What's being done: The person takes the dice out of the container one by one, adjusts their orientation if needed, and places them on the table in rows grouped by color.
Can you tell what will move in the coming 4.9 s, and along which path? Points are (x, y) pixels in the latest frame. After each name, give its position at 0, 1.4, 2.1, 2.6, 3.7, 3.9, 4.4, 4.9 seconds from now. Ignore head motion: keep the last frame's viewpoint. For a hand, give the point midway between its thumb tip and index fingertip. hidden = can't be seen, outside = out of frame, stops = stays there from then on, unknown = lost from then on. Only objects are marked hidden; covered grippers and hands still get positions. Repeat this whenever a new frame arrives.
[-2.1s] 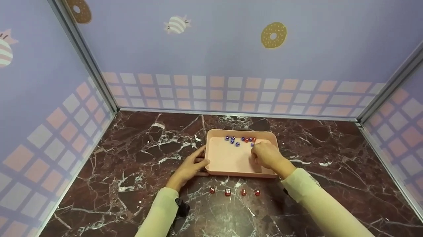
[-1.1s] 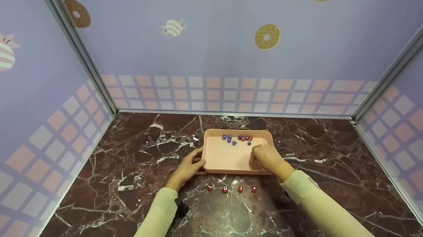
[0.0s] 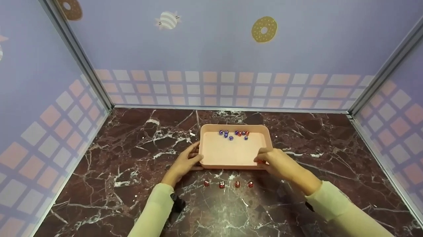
red die: (258, 162) (262, 184) stops
right hand: (254, 161) (257, 181) (249, 165) (241, 135) (240, 135) (243, 139) (247, 149) (250, 154)

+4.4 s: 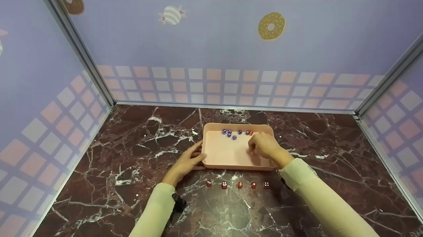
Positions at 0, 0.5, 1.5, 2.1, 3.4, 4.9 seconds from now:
red die: hidden hidden (273, 154) (280, 182) (279, 187) (279, 188)
right hand: (251, 149) (254, 154) (267, 151) (276, 179) (274, 186) (248, 131)

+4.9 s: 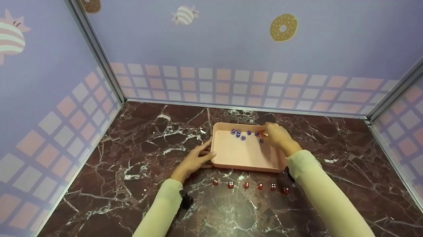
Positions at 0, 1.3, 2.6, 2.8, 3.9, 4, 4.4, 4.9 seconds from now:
red die: (260, 134) (266, 144) (281, 163) (295, 172) (298, 191) stops
right hand: (256, 131) (266, 144) (277, 162) (291, 172) (290, 179) (287, 169) (263, 145) (243, 135)

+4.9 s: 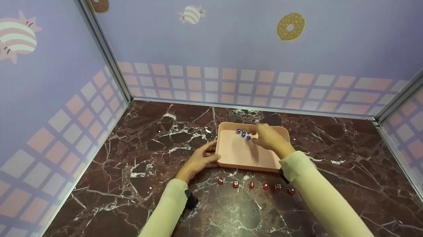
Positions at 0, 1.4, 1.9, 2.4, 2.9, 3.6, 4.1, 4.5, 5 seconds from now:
blue die: (249, 138) (248, 140) (245, 145) (240, 154) (229, 172) (221, 196) stops
right hand: (248, 135) (247, 139) (243, 144) (237, 154) (227, 171) (217, 195) (217, 181) (253, 133) (264, 138)

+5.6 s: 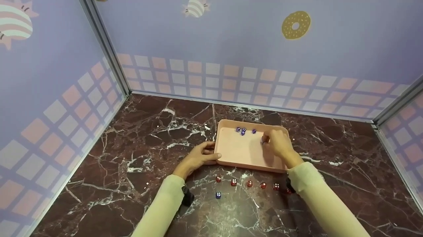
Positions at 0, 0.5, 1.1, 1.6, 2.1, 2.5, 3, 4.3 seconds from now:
blue die: (264, 142) (264, 147) (263, 154) (259, 157) (244, 185) (235, 193) stops
right hand: (262, 140) (261, 147) (262, 151) (256, 156) (243, 183) (234, 192) (234, 194) (245, 161)

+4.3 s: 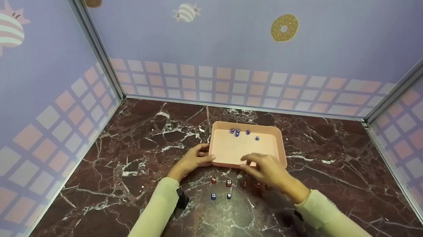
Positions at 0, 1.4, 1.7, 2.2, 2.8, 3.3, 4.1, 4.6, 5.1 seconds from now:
blue die: (257, 138) (257, 139) (258, 143) (259, 153) (258, 155) (251, 165) (243, 197) stops
right hand: (238, 162) (256, 138) (258, 142) (259, 151) (257, 152) (246, 166) (239, 199) (239, 196) (235, 160)

